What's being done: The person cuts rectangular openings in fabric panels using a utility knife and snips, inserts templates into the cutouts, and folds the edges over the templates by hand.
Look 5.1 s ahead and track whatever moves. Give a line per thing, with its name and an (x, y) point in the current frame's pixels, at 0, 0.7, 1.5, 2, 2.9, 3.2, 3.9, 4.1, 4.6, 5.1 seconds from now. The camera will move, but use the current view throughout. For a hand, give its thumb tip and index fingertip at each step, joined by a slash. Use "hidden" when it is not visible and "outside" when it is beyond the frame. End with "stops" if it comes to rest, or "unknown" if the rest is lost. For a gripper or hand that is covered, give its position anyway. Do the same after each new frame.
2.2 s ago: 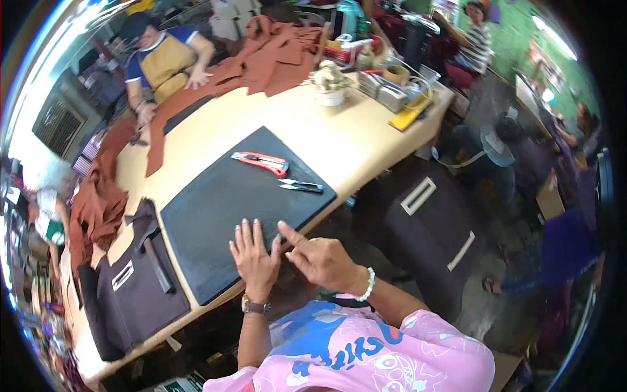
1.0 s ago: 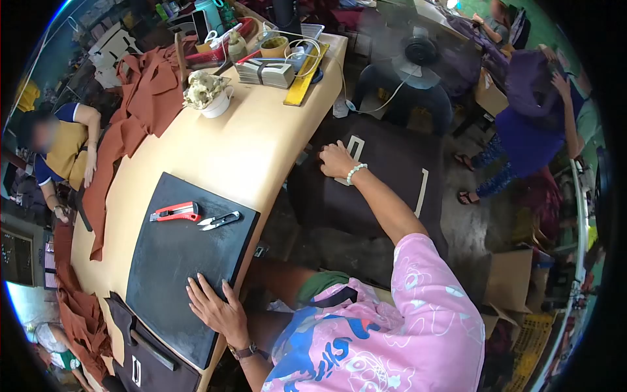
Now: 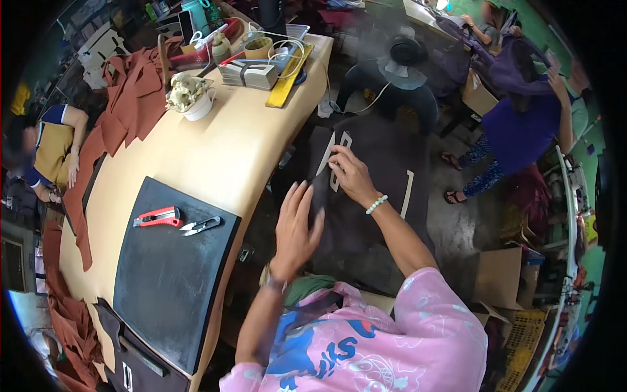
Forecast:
dark fabric panel with cream rectangular template: (325, 167) (367, 168) (247, 276) (194, 329) (157, 310) (163, 305) (169, 298) (172, 292) (171, 285) (175, 282)
red utility knife: (159, 218) (159, 218) (159, 218) (159, 218) (159, 218) (159, 218) (159, 218) (159, 218) (158, 217) (148, 247)
black thread snips: (201, 226) (201, 226) (201, 226) (201, 226) (201, 226) (202, 219) (206, 200) (180, 249) (168, 256) (168, 256)
left hand: (320, 212)/(311, 188) (337, 176)/(328, 153) (267, 339)/(192, 278) (123, 333)/(124, 329) (178, 304)/(149, 299) (179, 298)/(150, 293) (206, 272)/(180, 262) (205, 255)/(173, 250) (164, 301)/(138, 306) (166, 301)/(135, 305)
right hand: (332, 165)/(334, 163) (415, 136)/(415, 131) (219, 238)/(219, 235) (181, 317)/(177, 304) (160, 287)/(158, 275) (181, 250)/(172, 235) (220, 198)/(219, 187) (198, 243)/(190, 230) (161, 230)/(158, 214) (147, 275)/(139, 256)

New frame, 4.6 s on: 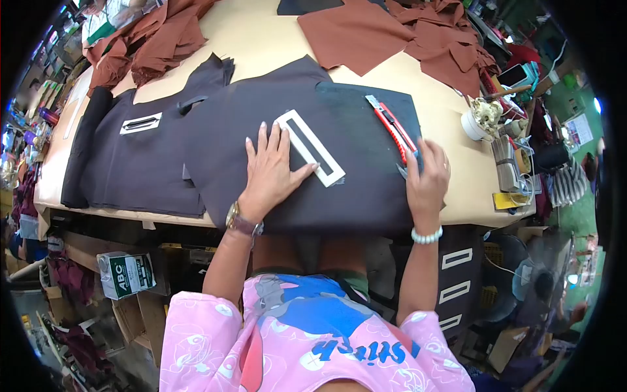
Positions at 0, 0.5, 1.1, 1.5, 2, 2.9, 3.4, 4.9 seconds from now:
dark fabric panel with cream rectangular template: (302, 152) (303, 154) (303, 154) (303, 154) (303, 154) (303, 154) (303, 154) (313, 160)
red utility knife: (394, 129) (356, 123) (313, 141) (312, 141) (299, 120) (328, 160) (394, 140) (389, 135)
black thread snips: (403, 171) (403, 171) (403, 171) (403, 171) (403, 171) (403, 171) hidden (333, 177)
right hand: (410, 153)/(421, 144) (351, 144)/(366, 126) (322, 154)/(319, 129) (322, 155)/(320, 130) (313, 125)/(314, 123) (354, 176)/(347, 159) (399, 152)/(403, 148) (333, 163)/(326, 155)

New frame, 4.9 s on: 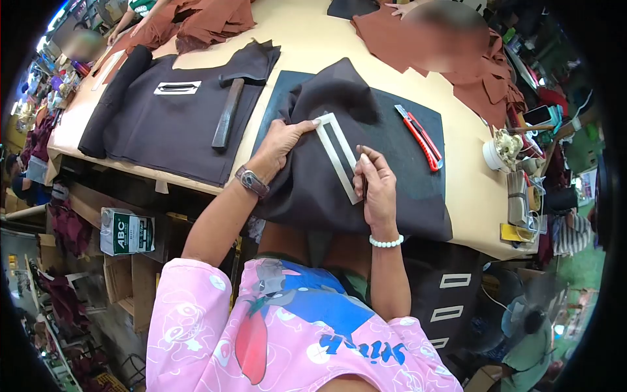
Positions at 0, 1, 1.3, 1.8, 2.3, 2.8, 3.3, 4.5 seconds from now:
dark fabric panel with cream rectangular template: (338, 157) (356, 154) (355, 155) (360, 156) (365, 154) (367, 156) (366, 171) (320, 172)
black thread snips: (361, 171) (370, 176) (367, 174) (364, 184) (372, 183) (374, 184) (393, 186) (387, 207)
left hand: (318, 119)/(306, 128) (352, 138)/(345, 115) (344, 138)/(341, 128) (348, 145)/(348, 139) (356, 149)/(356, 143) (360, 151)/(359, 142) (361, 150)/(358, 143) (311, 160)/(300, 87)
right hand: (363, 158)/(357, 150) (373, 161)/(373, 166) (373, 163)/(372, 170) (373, 180)/(370, 189) (381, 176)/(379, 184) (382, 177)/(380, 184) (383, 184)/(392, 165) (385, 210)/(383, 196)

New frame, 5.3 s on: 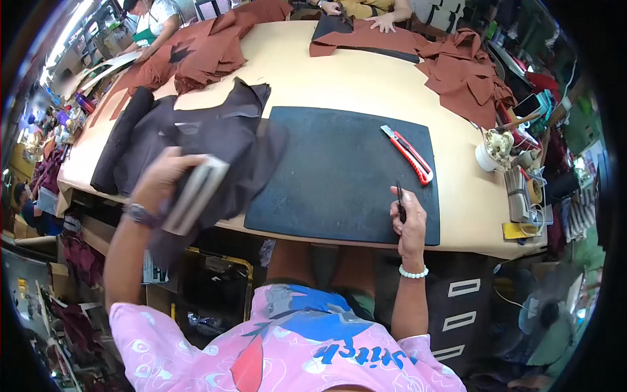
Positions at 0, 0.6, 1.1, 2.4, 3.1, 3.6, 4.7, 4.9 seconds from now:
dark fabric panel with cream rectangular template: (211, 181) (324, 168) (320, 167) (324, 176) (327, 181) (322, 178) (320, 180) (326, 177)
black thread snips: (401, 203) (360, 212) (356, 210) (352, 211) (359, 220) (356, 224) (356, 215) (376, 213)
left hand: (206, 157)/(194, 157) (339, 164)/(344, 167) (335, 169)/(340, 166) (340, 177)/(344, 173) (347, 189)/(351, 183) (338, 178)/(343, 178) (342, 188)/(346, 187) (337, 175)/(341, 173)
right hand: (406, 192)/(391, 189) (369, 200)/(364, 201) (363, 199)/(361, 202) (360, 208)/(360, 207) (367, 210)/(368, 210) (364, 216)/(362, 218) (365, 207)/(363, 208) (387, 204)/(388, 198)

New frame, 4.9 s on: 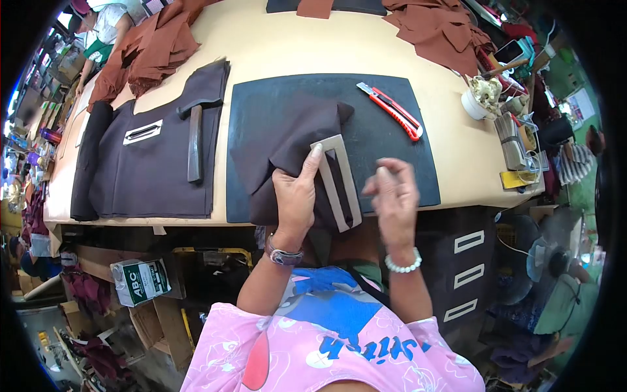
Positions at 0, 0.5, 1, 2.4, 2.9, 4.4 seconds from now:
dark fabric panel with cream rectangular template: (304, 152) (308, 160) (308, 165) (322, 197) (323, 195) (291, 197)
black thread snips: (370, 183) (415, 170) stops
left hand: (316, 147)/(321, 143) (324, 153)/(328, 147) (325, 157)/(333, 154) (323, 193)/(325, 185) (313, 196)/(319, 188) (277, 202)/(268, 185)
right hand: (380, 170)/(379, 164) (352, 169)/(352, 157) (340, 140)/(339, 136) (358, 188)/(352, 165) (366, 186)/(366, 164) (292, 198)/(290, 154)

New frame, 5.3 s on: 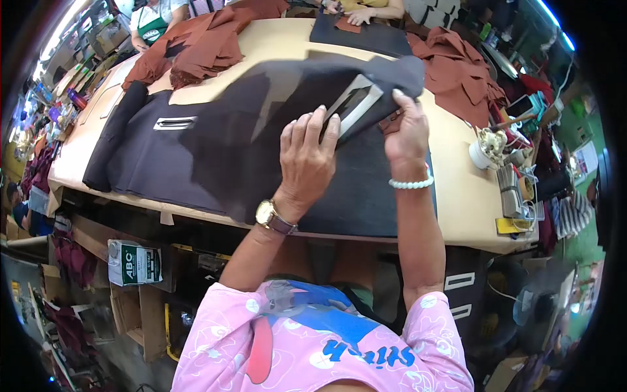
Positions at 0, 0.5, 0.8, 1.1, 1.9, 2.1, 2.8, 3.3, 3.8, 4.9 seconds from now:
dark fabric panel with cream rectangular template: (313, 113) (346, 172) (338, 184) (339, 183) (337, 185) (339, 184) (322, 184) (312, 186) (316, 182) (235, 90)
left hand: (329, 142)/(335, 114) (333, 204)/(337, 189) (333, 226)/(325, 202) (344, 225)/(332, 210) (342, 215)/(344, 211) (340, 213)/(340, 209) (301, 218)/(299, 212) (287, 221)/(284, 214) (282, 193)/(280, 179) (152, 50)/(155, 53)
right hand: (396, 91)/(400, 86) (446, 189)/(469, 172) (367, 206)/(367, 195) (366, 216)/(363, 200) (364, 200)/(364, 192) (361, 203)/(362, 190) (330, 207)/(337, 176) (316, 209)/(324, 178) (295, 217)/(303, 180) (314, 32)/(314, 43)

